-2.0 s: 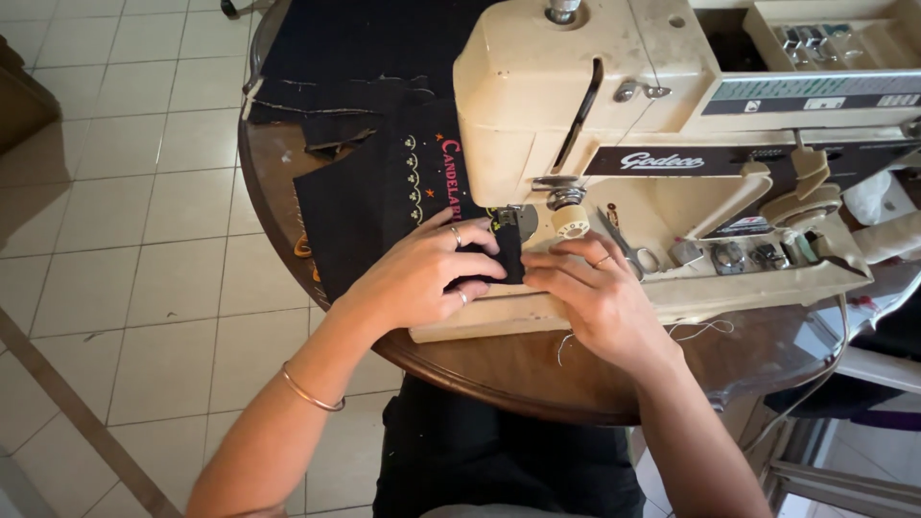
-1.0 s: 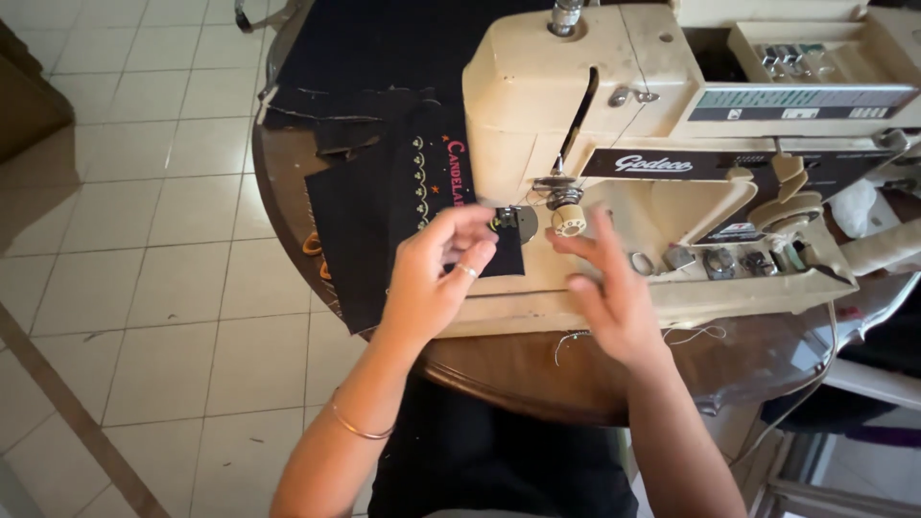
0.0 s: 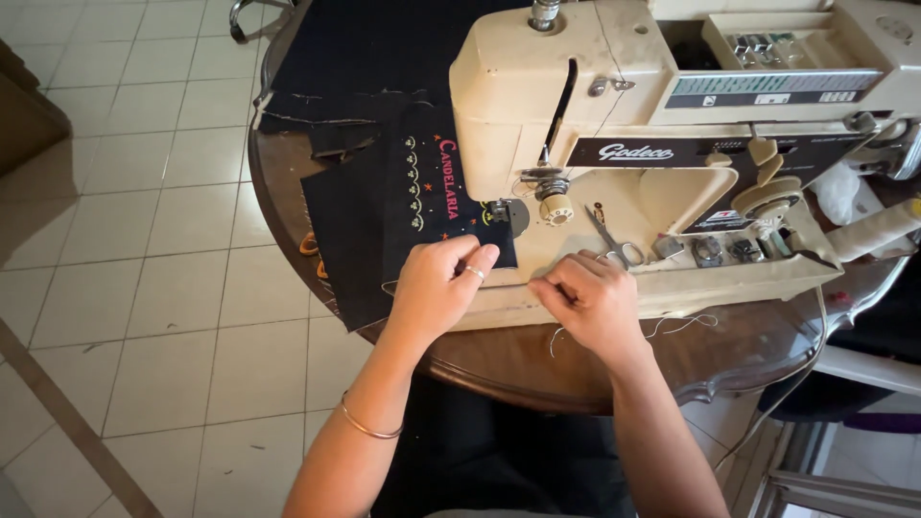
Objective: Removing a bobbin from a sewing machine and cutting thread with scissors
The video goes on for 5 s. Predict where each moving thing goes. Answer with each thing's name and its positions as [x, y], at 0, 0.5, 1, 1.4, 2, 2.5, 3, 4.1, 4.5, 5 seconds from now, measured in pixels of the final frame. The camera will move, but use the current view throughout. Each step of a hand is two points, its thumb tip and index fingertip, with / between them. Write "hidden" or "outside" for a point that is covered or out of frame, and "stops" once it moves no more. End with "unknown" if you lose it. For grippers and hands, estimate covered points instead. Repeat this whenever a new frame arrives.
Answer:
left hand: [489, 247]/[472, 279] [517, 208]/[515, 211] [518, 183]/[527, 193] [458, 186]/[459, 182] [368, 203]/[331, 262] [64, 261]/[51, 332] [241, 307]/[247, 314] [487, 151]/[488, 160] [503, 140]/[511, 143] [479, 159]/[450, 188]
right hand: [534, 274]/[555, 288] [536, 278]/[558, 290] [536, 277]/[554, 291] [537, 279]/[557, 290] [534, 277]/[558, 290] [532, 279]/[547, 289] [470, 263]/[447, 246] [521, 286]/[513, 281] [551, 219]/[539, 175] [580, 163]/[542, 148]

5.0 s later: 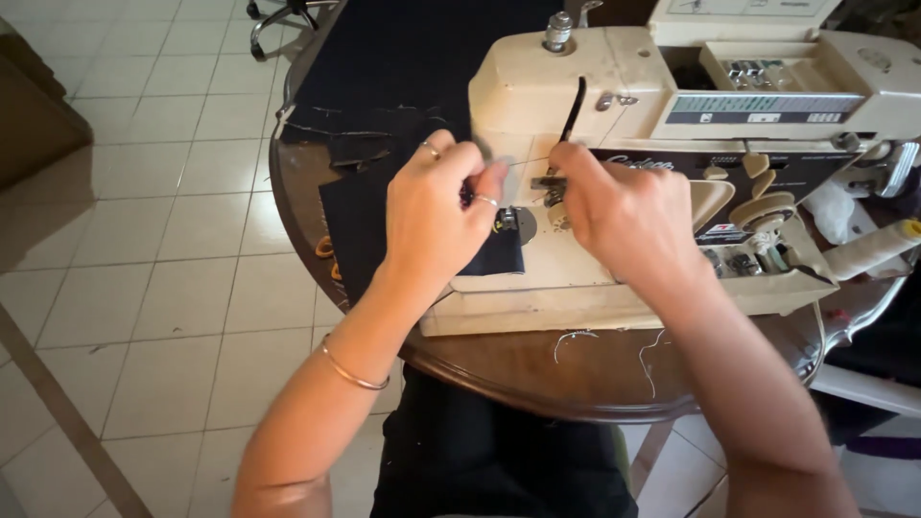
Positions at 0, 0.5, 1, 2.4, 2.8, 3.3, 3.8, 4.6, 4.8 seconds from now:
small metal scissors: [620, 253] [620, 253] hidden [590, 256] [594, 255] [571, 261] [567, 241] hidden hidden
left hand: [498, 164]/[471, 190] [459, 201]/[434, 238] [270, 208]/[260, 243] [419, 217]/[414, 239] [454, 240]/[444, 258] [450, 244]/[439, 264] [437, 235]/[436, 233] [291, 233]/[277, 224] [313, 236]/[303, 234]
right hand: [592, 171]/[557, 156] [623, 203]/[617, 182] [581, 238]/[582, 228] [603, 263]/[594, 242] [598, 262]/[584, 264] [566, 250]/[551, 251] [572, 245]/[549, 252] [564, 216]/[555, 212] [541, 231]/[591, 210]

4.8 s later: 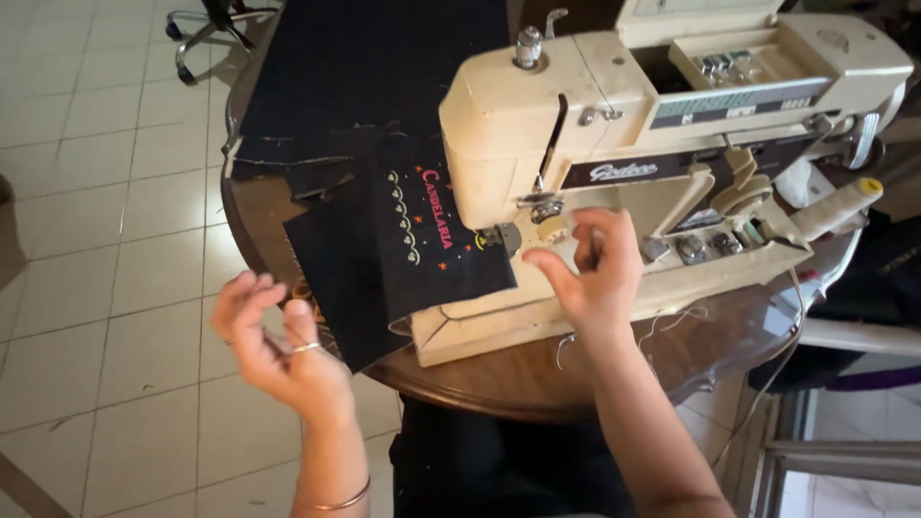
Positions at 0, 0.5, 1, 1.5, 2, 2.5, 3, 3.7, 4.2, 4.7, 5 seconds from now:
small metal scissors: hidden hidden hidden hidden hidden [612, 270] hidden hidden [588, 301] [597, 309] [605, 303]
left hand: [293, 293]/[281, 291] [501, 318]/[505, 308] [547, 236]/[536, 235] [544, 244]/[559, 220] [299, 381]/[302, 342] outside/[98, 514] [525, 291]/[537, 274] [565, 242]/[574, 231] [591, 310]/[584, 292] [591, 296]/[576, 288] [585, 279]/[573, 275]
right hand: [532, 246]/[580, 219] [536, 238]/[558, 218] [558, 232]/[568, 236] [583, 244]/[597, 230] [567, 257]/[591, 234] [562, 262]/[582, 244] [546, 239]/[552, 229] [586, 274]/[582, 264] [567, 313]/[582, 297] [575, 329]/[587, 281] [600, 310]/[608, 299]

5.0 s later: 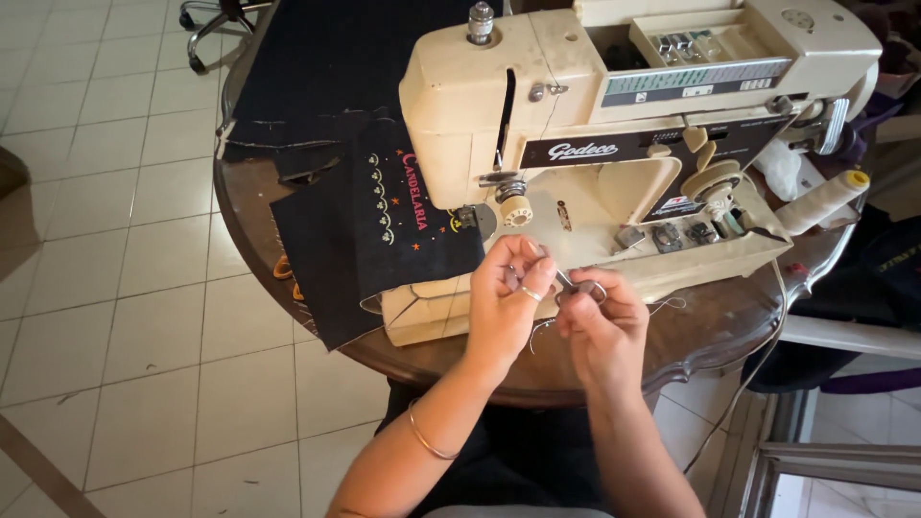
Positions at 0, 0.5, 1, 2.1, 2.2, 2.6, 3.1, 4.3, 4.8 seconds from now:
small metal scissors: [573, 285] [567, 273] [560, 265] [582, 250] [581, 251] [579, 251] [522, 261] [576, 267] [566, 225]
cream bobbin-like dial knob: [517, 211] [517, 211] [517, 211] [517, 211] [517, 211] [517, 211] [517, 211] [527, 219] [515, 243]
left hand: [550, 260]/[540, 256] [545, 248]/[538, 246] [542, 247]/[538, 242] [557, 244]/[560, 232] [556, 243]/[557, 233] [551, 245]/[555, 236] [501, 231]/[522, 231] [513, 210]/[544, 220] [517, 251]/[518, 230]
right hand: [567, 291]/[576, 281] [588, 279]/[586, 278] [585, 271]/[585, 273] [617, 256]/[616, 251] [613, 257]/[614, 252] [608, 256]/[609, 252] [520, 286]/[509, 284] [606, 284]/[615, 280] [558, 251]/[564, 238]

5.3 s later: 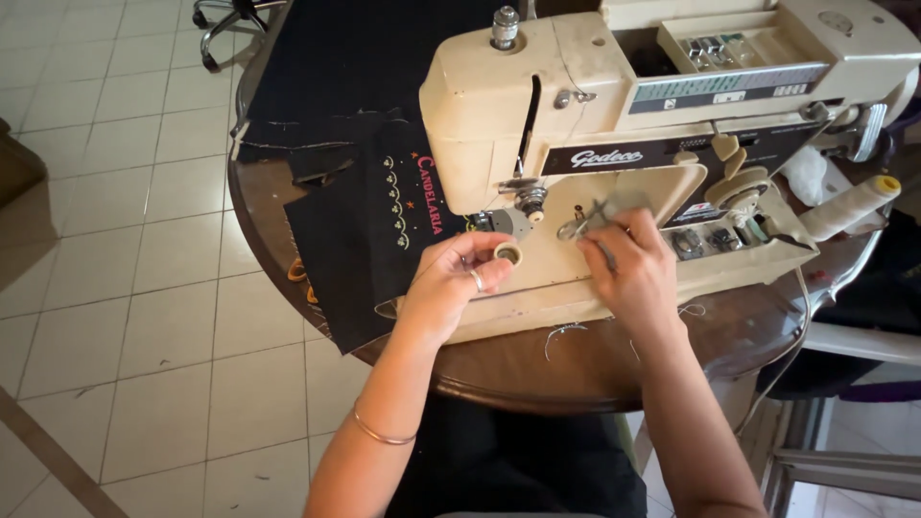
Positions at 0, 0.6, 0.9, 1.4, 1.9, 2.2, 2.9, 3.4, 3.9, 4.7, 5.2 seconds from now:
small metal scissors: [587, 220] [580, 185] stops
right hand: [578, 239]/[589, 239] [517, 210]/[545, 210] [526, 210]/[545, 207] [521, 217]/[546, 215] [523, 217]/[545, 214] [528, 214]/[544, 213] [528, 215]/[539, 216] [529, 215]/[541, 216] [521, 219]/[550, 212] [516, 216]/[540, 215] [529, 222]/[548, 221]

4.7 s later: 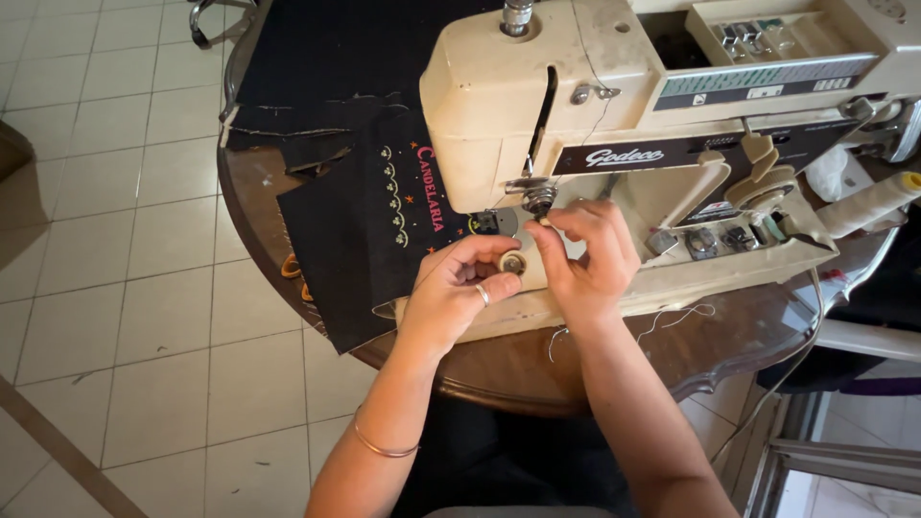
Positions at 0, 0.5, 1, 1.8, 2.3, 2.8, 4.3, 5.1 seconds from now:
cream bobbin-like dial knob: [512, 263] [512, 265] [511, 266] [514, 270] [514, 266] [507, 257] [490, 277] [494, 292]
left hand: [526, 283]/[516, 247] [526, 284]/[517, 248] [527, 285]/[518, 248] [527, 290]/[518, 248] [527, 286]/[515, 245] [515, 270]/[511, 238] [499, 271]/[514, 262] [508, 289]/[518, 278]
right hand: [527, 220]/[552, 219] [540, 226]/[560, 226] [546, 227]/[566, 220] [541, 240]/[533, 238] [533, 259]/[532, 251] [516, 276]/[521, 254] [558, 261]/[567, 252] [539, 231]/[556, 226]

